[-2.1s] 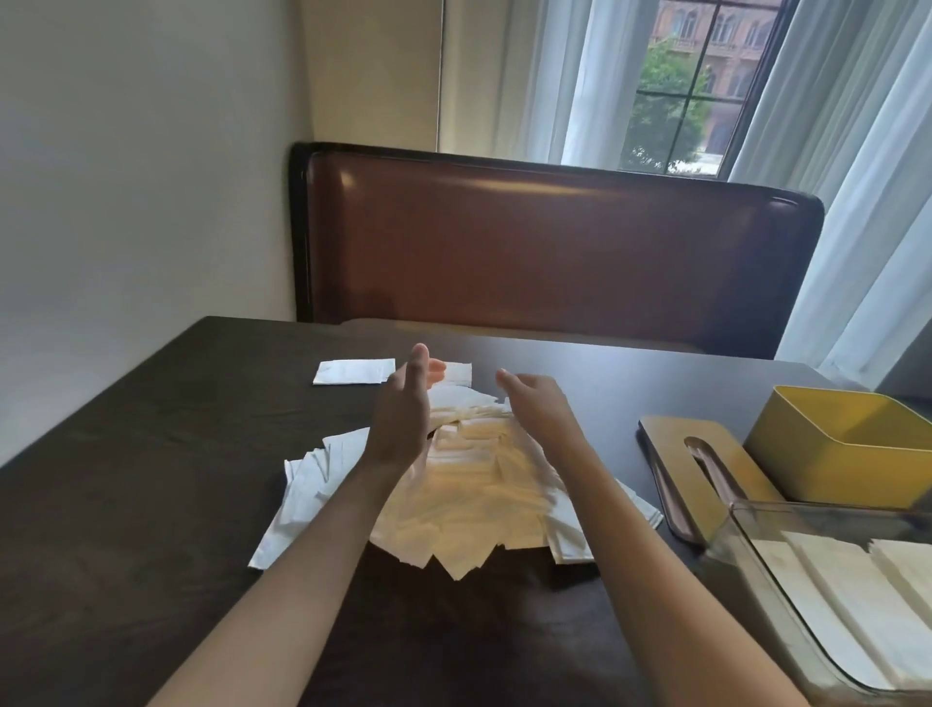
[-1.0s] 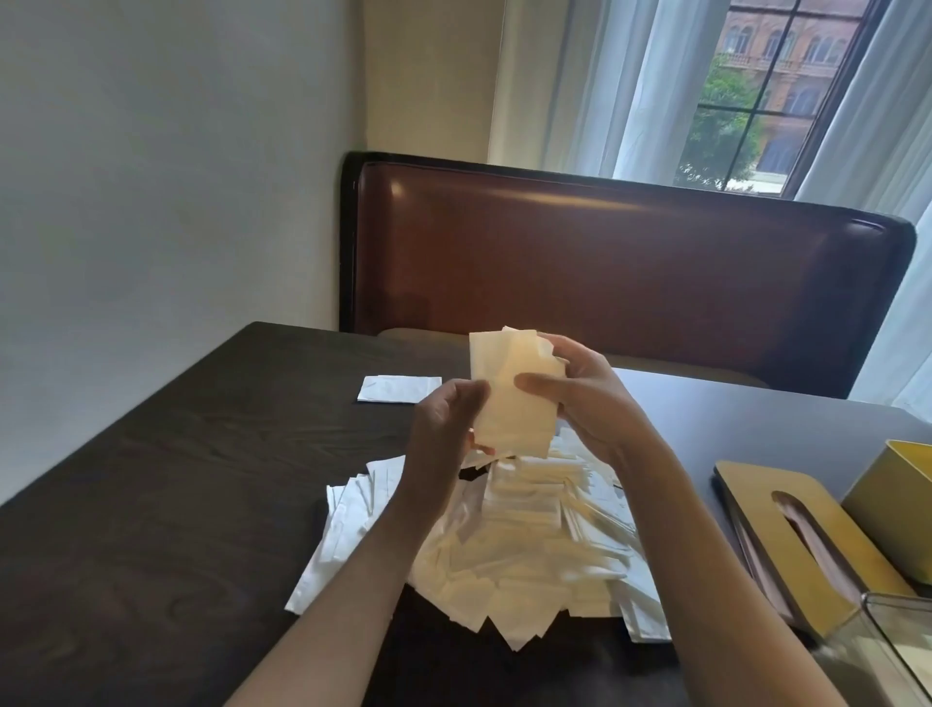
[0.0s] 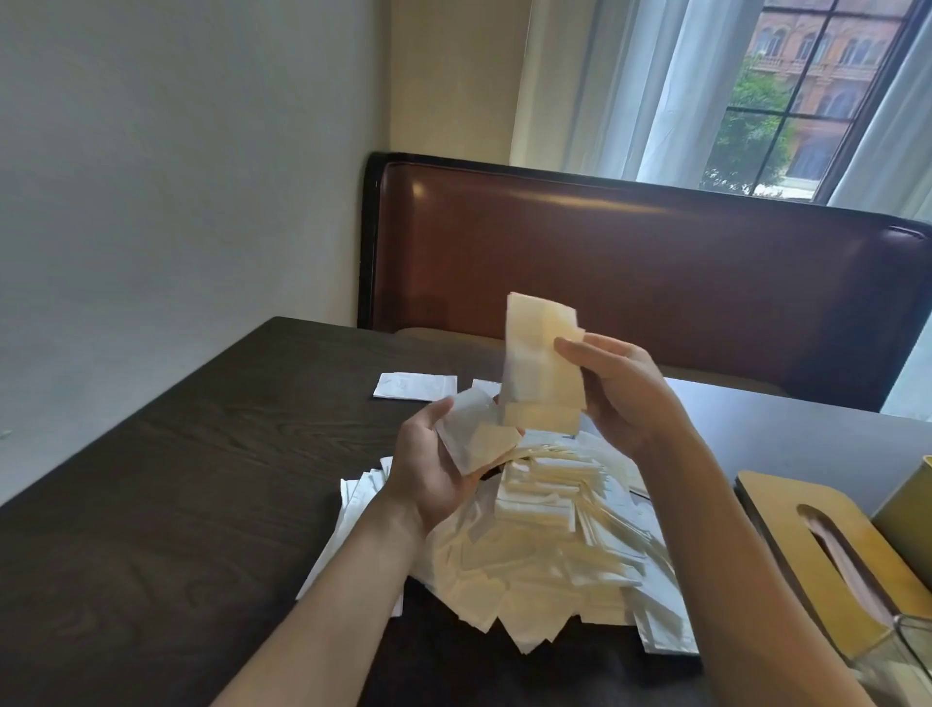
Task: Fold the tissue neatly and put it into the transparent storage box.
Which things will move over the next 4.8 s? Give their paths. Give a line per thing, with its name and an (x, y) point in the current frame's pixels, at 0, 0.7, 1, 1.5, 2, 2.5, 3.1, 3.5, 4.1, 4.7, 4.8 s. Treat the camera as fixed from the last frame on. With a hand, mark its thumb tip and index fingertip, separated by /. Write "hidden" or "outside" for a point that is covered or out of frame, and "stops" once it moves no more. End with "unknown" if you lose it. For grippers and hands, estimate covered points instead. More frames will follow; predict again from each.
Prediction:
stack of white folded tissues: (502, 408) (500, 447) (493, 449) (485, 442) (450, 446) (459, 449) (451, 417) (480, 441) (479, 430) (475, 423) (483, 430)
small bunch of white tissues: hidden hidden hidden hidden (507, 434) (511, 436) (529, 400) (503, 420) (501, 357) (478, 426) hidden
left hand: (459, 395)/(495, 396) (476, 376)/(553, 440) (469, 375)/(543, 428) (475, 377)/(541, 425) (452, 398)/(485, 429) (463, 394)/(500, 428) (439, 366)/(486, 379) (452, 367)/(529, 387) (445, 365)/(499, 396) (430, 363)/(504, 384) (440, 365)/(514, 390)
right hand: (553, 348)/(545, 351) (503, 398)/(506, 397) (528, 352)/(529, 351) (506, 382)/(504, 383) (526, 417)/(516, 435) (532, 394)/(517, 426) (537, 377)/(534, 367) (508, 386)/(508, 389) (530, 364)/(523, 361) (508, 378)/(514, 395) (492, 386)/(495, 363)

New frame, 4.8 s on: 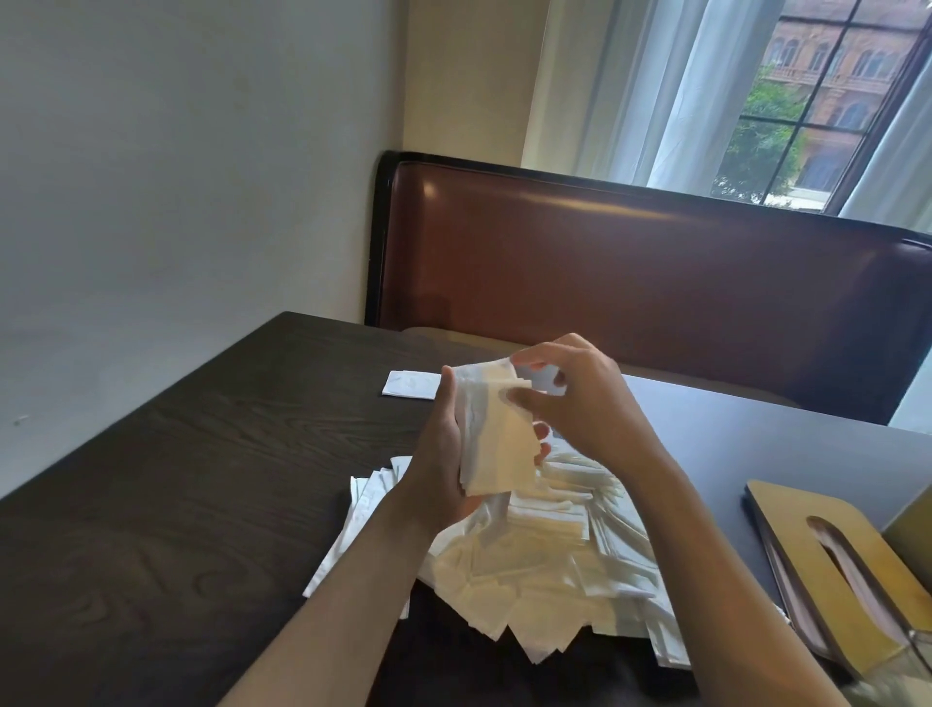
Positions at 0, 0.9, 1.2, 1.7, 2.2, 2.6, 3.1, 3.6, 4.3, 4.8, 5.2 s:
stack of white folded tissues: (495, 430) (509, 463) (515, 465) (506, 465) (485, 467) (422, 407) (345, 425) (346, 476) (338, 464) (350, 463) (361, 500)
small bunch of white tissues: hidden hidden hidden hidden hidden (429, 505) (429, 505) (423, 497) (376, 473) (371, 491) (359, 517)
left hand: (454, 364)/(527, 391) (496, 371)/(530, 429) (480, 383)/(527, 434) (475, 375)/(542, 434) (472, 372)/(532, 430) (392, 350)/(443, 364) (335, 394)/(375, 396) (348, 426)/(393, 450) (299, 409)/(389, 424) (344, 430)/(399, 445) (335, 417)/(410, 451)
right hand: (505, 387)/(508, 364) (516, 398)/(521, 390) (514, 399)/(507, 392) (511, 401)/(518, 398) (496, 412)/(487, 397) (456, 395)/(462, 430) (431, 429)/(430, 448) (435, 497)/(448, 485) (396, 452)/(392, 428) (398, 458)/(410, 465) (357, 485)/(346, 453)

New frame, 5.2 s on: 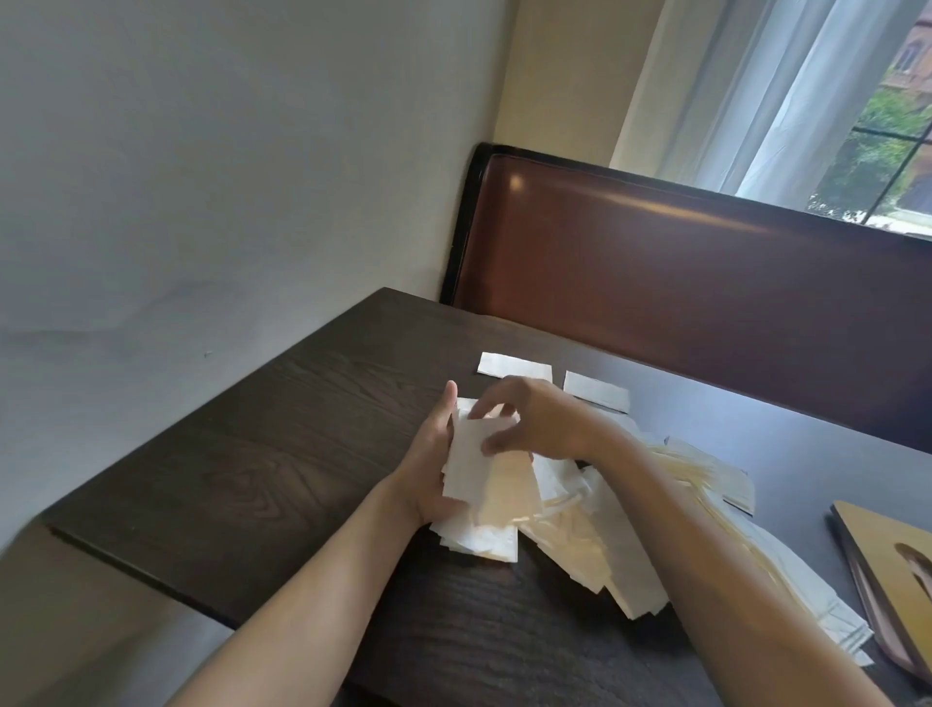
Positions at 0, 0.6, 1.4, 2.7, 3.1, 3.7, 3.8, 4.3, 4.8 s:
stack of white folded tissues: (475, 459) (483, 454) (477, 454) (481, 447) (479, 445) (457, 430) (454, 429) (464, 440) (461, 422)
small bunch of white tissues: (491, 469) (488, 448) (484, 451) (482, 447) (480, 445) hidden hidden hidden hidden
white folded tissue: hidden hidden hidden hidden hidden (521, 466) (520, 460) (498, 397) (464, 413)
left hand: (460, 384)/(518, 424) (466, 384)/(537, 435) (487, 400)/(531, 435) (462, 382)/(518, 411) (482, 390)/(523, 415) (457, 393)/(488, 408) (459, 393)/(484, 408) (449, 368)/(509, 399) (463, 410)/(495, 416)
right hand: (479, 445)/(469, 416) (491, 420)/(481, 394) (506, 406)/(525, 406) (479, 426)/(477, 401) (481, 405)/(491, 401) (514, 469)/(509, 447) (516, 461)/(525, 454) (518, 369)/(516, 371) (539, 430)/(549, 443)

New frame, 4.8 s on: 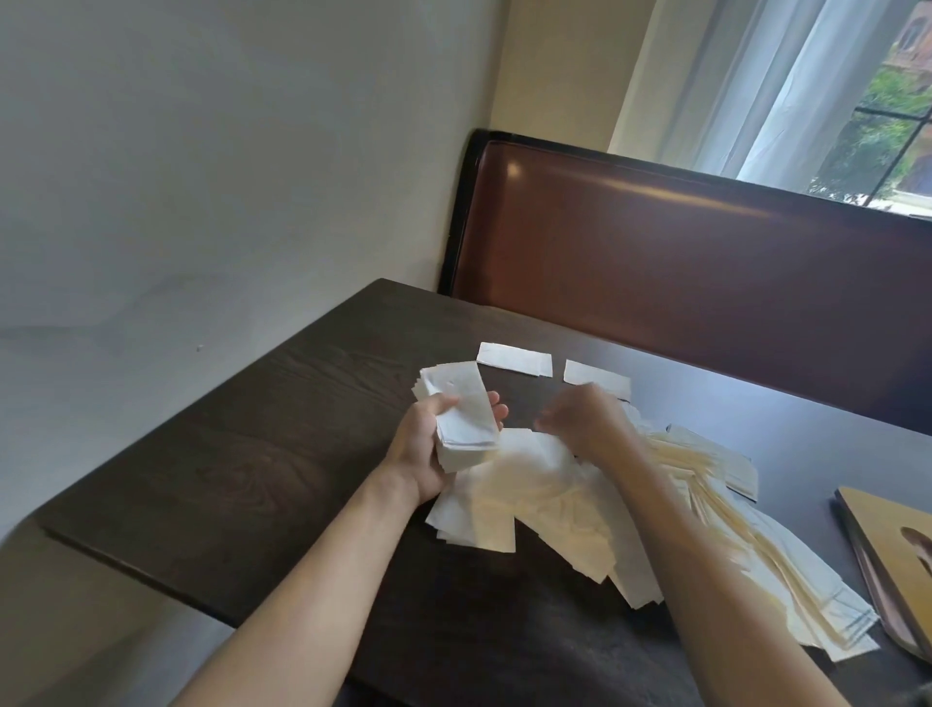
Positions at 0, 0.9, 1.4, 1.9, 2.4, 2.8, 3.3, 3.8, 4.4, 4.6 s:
stack of white folded tissues: (460, 413) (449, 413) (469, 415) (467, 415) (477, 424) (471, 416) (434, 407) (435, 411) (466, 419) (466, 422)
small bunch of white tissues: (524, 464) (536, 391) (502, 405) (518, 381) (502, 415) (517, 382) (443, 401) hidden hidden hidden
small bunch of white tissues: hidden (506, 474) (506, 474) (506, 474) (506, 474) (506, 474) (506, 474) (507, 408) (519, 366) (492, 405)
left hand: (462, 400)/(494, 407) (455, 398)/(476, 409) (472, 376)/(502, 391) (451, 353)/(496, 374) (467, 366)/(511, 393) (458, 366)/(500, 385) (422, 373)/(441, 379) (426, 378)/(436, 383) (431, 364)/(477, 379) (431, 364)/(492, 384)
right hand: (539, 420)/(550, 433) (539, 383)/(547, 361) (502, 388)/(498, 394) (520, 359)/(515, 366) (510, 384)/(518, 405) (533, 353)/(528, 361) (502, 410)/(504, 417) (510, 400)/(519, 414) (530, 352)/(519, 349) (506, 384)/(501, 395)

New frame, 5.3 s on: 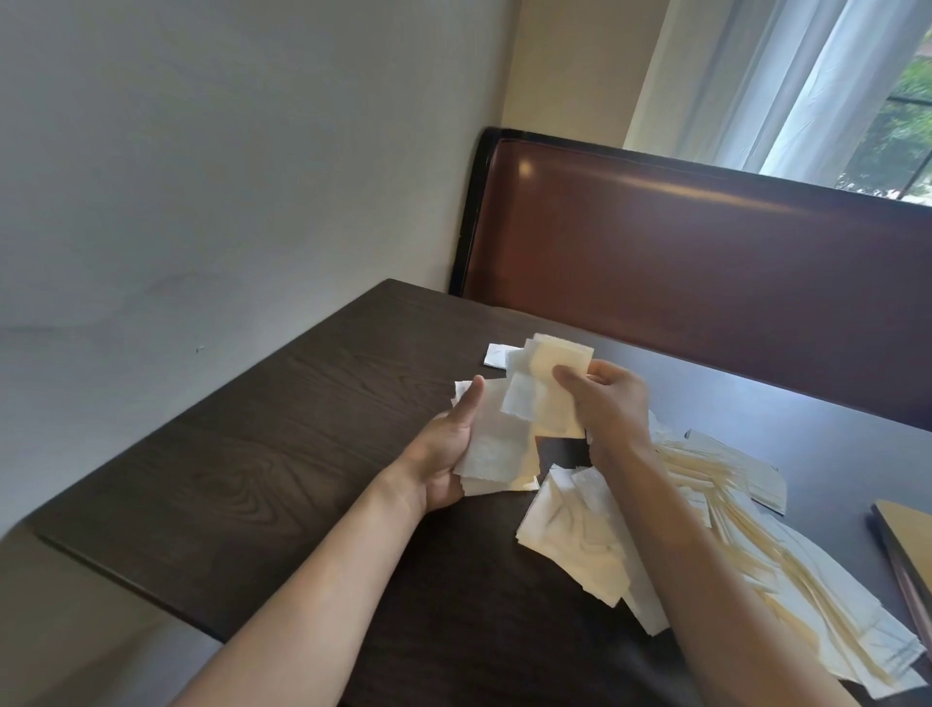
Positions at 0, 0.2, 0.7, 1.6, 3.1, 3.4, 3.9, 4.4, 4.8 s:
stack of white folded tissues: (492, 434) (483, 425) (493, 426) (440, 401) (472, 419) (484, 425) (489, 429) (441, 393) (452, 399)
small bunch of white tissues: (549, 383) (538, 374) (503, 417) hidden hidden hidden hidden hidden hidden
white folded tissue: (512, 477) (512, 477) (512, 477) (503, 439) (497, 415) (503, 420) (506, 421) (444, 382) hidden
white folded tissue: hidden hidden hidden hidden (517, 479) (517, 479) (507, 464) (498, 450) (538, 361)
left hand: (485, 376)/(520, 410) (450, 364)/(501, 391) (460, 363)/(515, 391) (435, 369)/(438, 381) (470, 381)/(491, 393) (469, 365)/(508, 400) (495, 383)/(512, 406) (433, 368)/(425, 372) (441, 375)/(443, 374)
right hand: (557, 371)/(558, 374) (542, 361)/(542, 360) (517, 394)/(523, 410) (505, 431)/(520, 445) (507, 387)/(511, 401) (525, 390)/(532, 396) (520, 393)/(523, 360) (493, 446)/(518, 451) (549, 362)/(544, 377)

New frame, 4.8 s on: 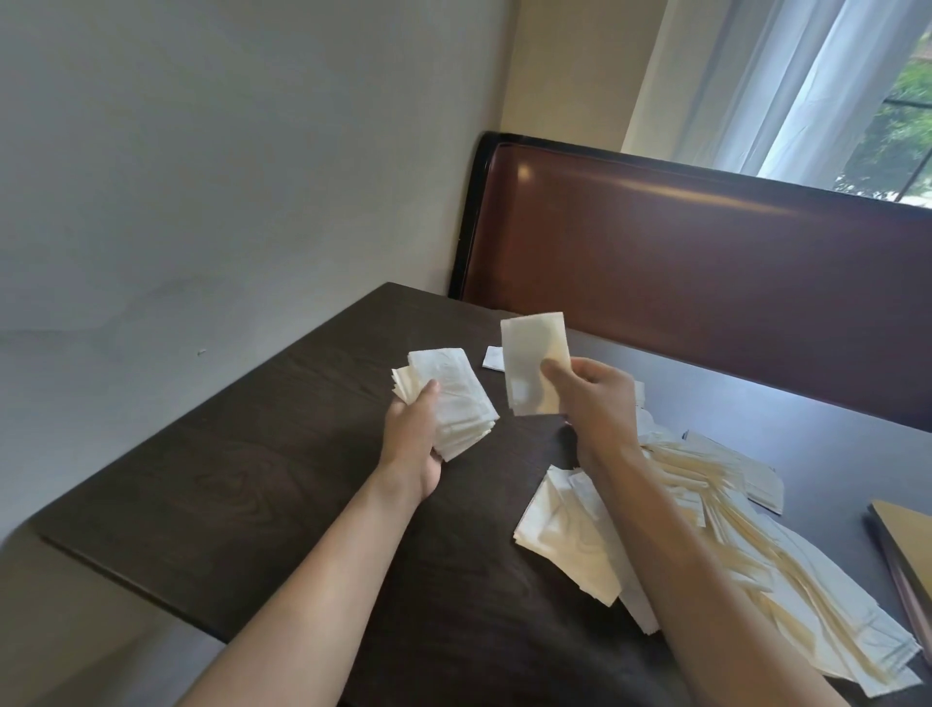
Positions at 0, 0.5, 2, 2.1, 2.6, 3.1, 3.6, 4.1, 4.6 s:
stack of white folded tissues: (450, 401) (485, 410) (445, 358) (447, 359) (452, 362) (463, 366) (461, 364) (446, 360) (464, 369)
white folded tissue: (494, 359) (494, 359) (514, 373) (510, 369) (508, 321) (467, 352) (465, 351) (484, 341) (490, 322)
white folded tissue: (534, 363) (491, 398) hidden hidden hidden hidden hidden hidden hidden
left hand: (439, 377)/(441, 377) (489, 395)/(492, 393) (433, 346)/(443, 347) (435, 346)/(446, 348) (440, 348)/(453, 350) (460, 353)/(467, 354) (448, 349)/(456, 351) (434, 346)/(443, 351) (427, 328)/(462, 338)
right hand: (545, 364)/(541, 379) (508, 405)/(498, 403) (516, 354)/(527, 373) (509, 375)/(533, 376) (505, 332)/(501, 335) (484, 356)/(476, 366) (487, 357)/(484, 362) (518, 350)/(510, 345) (515, 323)/(509, 308)

